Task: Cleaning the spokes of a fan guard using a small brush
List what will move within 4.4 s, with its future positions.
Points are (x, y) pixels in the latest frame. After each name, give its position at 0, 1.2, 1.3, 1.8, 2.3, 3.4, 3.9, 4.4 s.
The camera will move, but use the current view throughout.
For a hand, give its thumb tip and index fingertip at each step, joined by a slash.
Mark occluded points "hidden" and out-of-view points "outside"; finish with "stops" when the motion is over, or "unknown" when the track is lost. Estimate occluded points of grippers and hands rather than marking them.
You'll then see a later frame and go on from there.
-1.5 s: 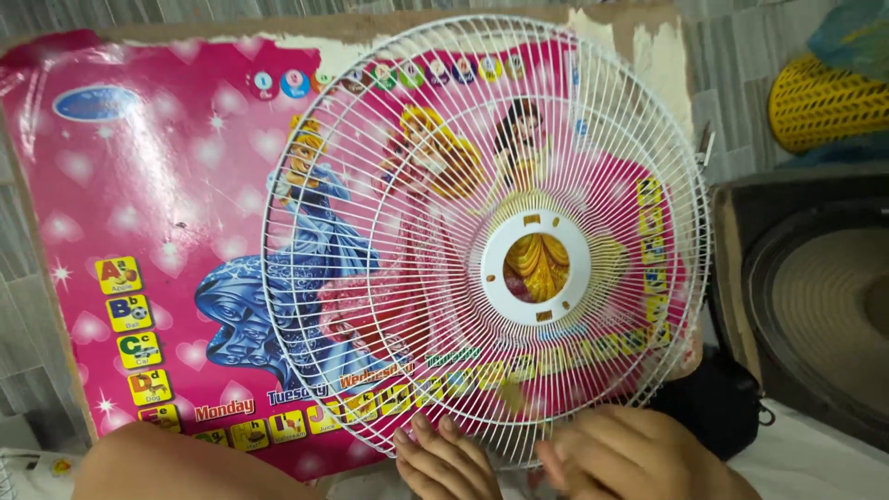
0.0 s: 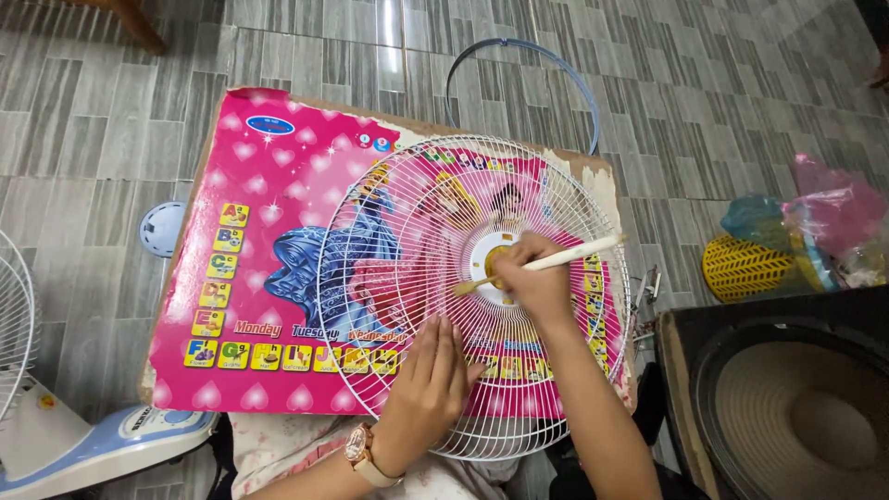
small cream-handled brush: (539, 264) (533, 252) (528, 261) (526, 237) (535, 238) (531, 251) (533, 245) (525, 253)
white wire fan guard: (474, 294) (478, 280) (474, 286) (469, 276) (471, 273) (458, 275) stops
left hand: (484, 360)/(451, 324) (495, 394)/(455, 355) (446, 365)/(447, 360) (483, 394)/(455, 361) (443, 372)/(460, 360) (458, 425)/(447, 413) (457, 432)/(443, 416) (461, 421)/(444, 408)
right hand: (497, 264)/(514, 267) (483, 295)/(492, 285) (474, 295)/(499, 294) (468, 254)/(493, 264) (483, 270)/(520, 265) (479, 278)/(514, 276) (469, 274)/(492, 272) (461, 287)/(502, 271)

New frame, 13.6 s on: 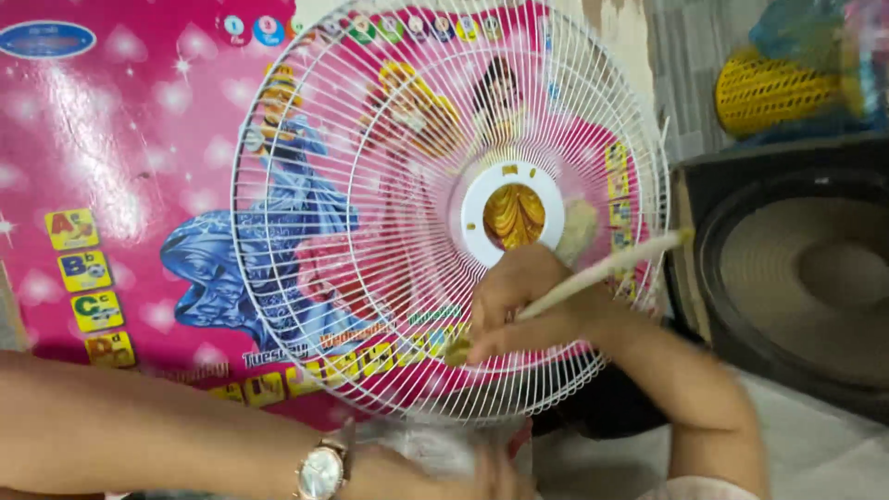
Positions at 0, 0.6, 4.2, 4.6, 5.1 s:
small cream-handled brush: (569, 289) (567, 317) (599, 231) (581, 256) (579, 262)
white wire fan guard: (451, 201) (457, 222) hidden (455, 207) (455, 213)
left hand: (506, 429)/(526, 423) (465, 417)/(490, 394) unknown
right hand: (471, 360)/(502, 341) (462, 361)/(515, 349) (497, 232)/(531, 271) (472, 263)/(504, 290) (466, 271)/(490, 298)

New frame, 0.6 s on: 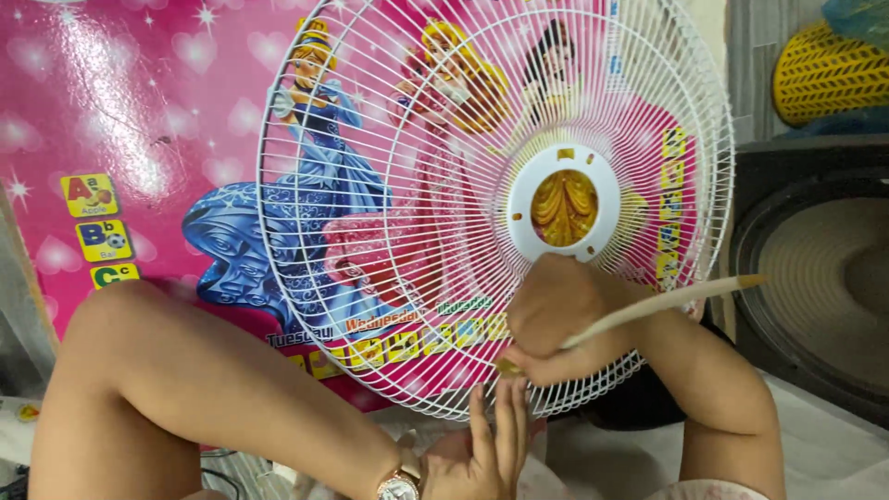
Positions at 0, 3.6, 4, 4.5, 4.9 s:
small cream-handled brush: (625, 315) (669, 222) (644, 247) (639, 253) (735, 187)
right hand: (500, 349)/(561, 343) (551, 211)/(584, 259) (519, 243)/(552, 276) (509, 251)/(533, 283) (617, 174)/(614, 194)

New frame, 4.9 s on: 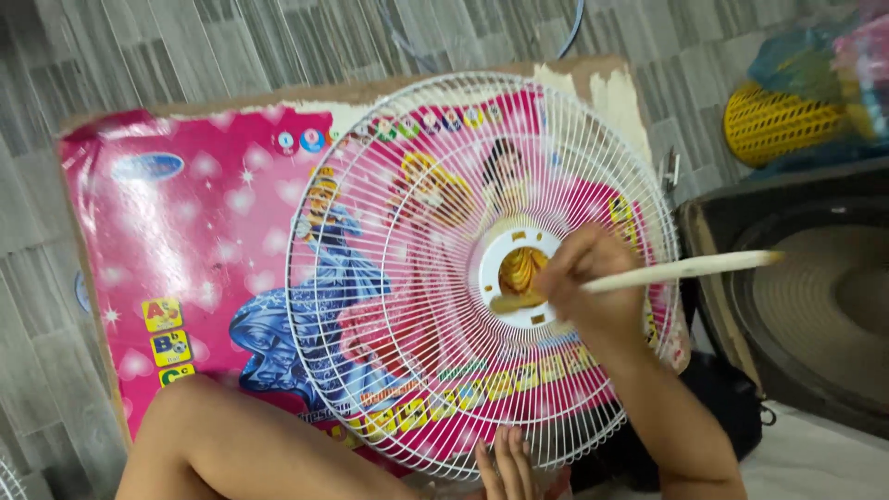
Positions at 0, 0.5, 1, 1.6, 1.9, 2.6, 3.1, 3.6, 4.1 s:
small cream-handled brush: (632, 278) (558, 360) (583, 311) (582, 318) (577, 315) (579, 317) (590, 300) (592, 348) (583, 366)
right hand: (550, 280)/(557, 292) (482, 363)/(522, 379) (514, 311)/(540, 337) (508, 313)/(549, 342) (505, 318)/(545, 344) (499, 325)/(520, 336) (510, 299)/(522, 317) (499, 404)/(552, 386) (500, 407)/(546, 393)

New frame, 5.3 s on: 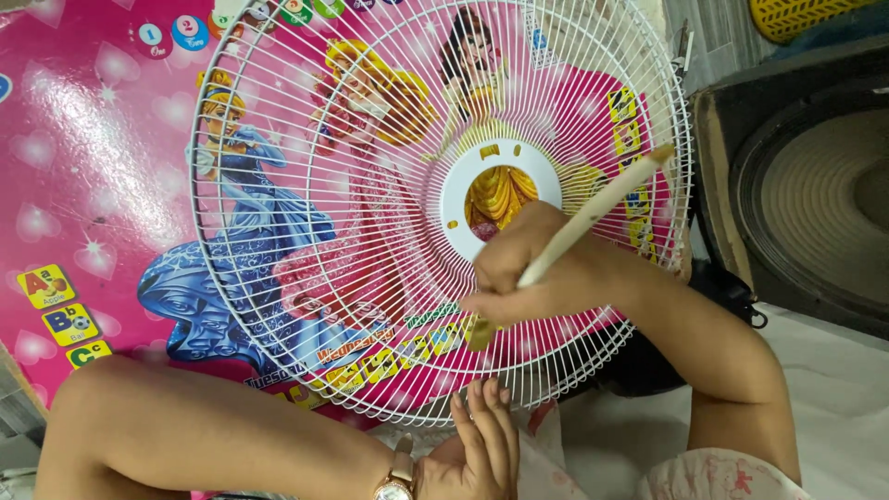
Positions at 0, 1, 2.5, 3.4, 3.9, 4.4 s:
small cream-handled brush: (567, 239) (631, 227) (548, 297) (567, 257) (562, 244) (561, 254)
white wire fan guard: (442, 192) (443, 192) (482, 229) (485, 194) (480, 187) (476, 189)
left hand: (478, 396)/(496, 386) (487, 394)/(494, 390) (366, 398)/(427, 406) (464, 385)/(463, 355) (441, 373)/(470, 360) (448, 372)/(467, 363)
right hand: (483, 309)/(539, 305) (494, 329)/(541, 317) (501, 263)/(518, 233) (482, 307)/(526, 296) (479, 280)/(525, 291) (486, 289)/(533, 289)

